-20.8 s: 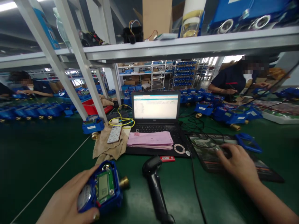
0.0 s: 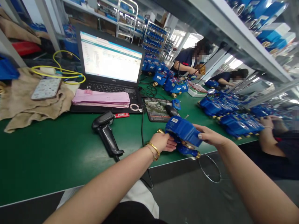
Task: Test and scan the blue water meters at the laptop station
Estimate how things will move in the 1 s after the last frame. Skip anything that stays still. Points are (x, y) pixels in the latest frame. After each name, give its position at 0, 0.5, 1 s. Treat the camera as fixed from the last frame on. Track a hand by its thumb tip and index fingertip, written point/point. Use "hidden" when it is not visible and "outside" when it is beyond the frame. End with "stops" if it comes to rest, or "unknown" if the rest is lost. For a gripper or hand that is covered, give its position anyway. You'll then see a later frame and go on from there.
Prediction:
left hand: (168, 137)/(174, 142) (168, 130)/(174, 139) (169, 129)/(174, 139)
right hand: (197, 136)/(182, 127) (195, 131)/(180, 129) (192, 128)/(183, 132)

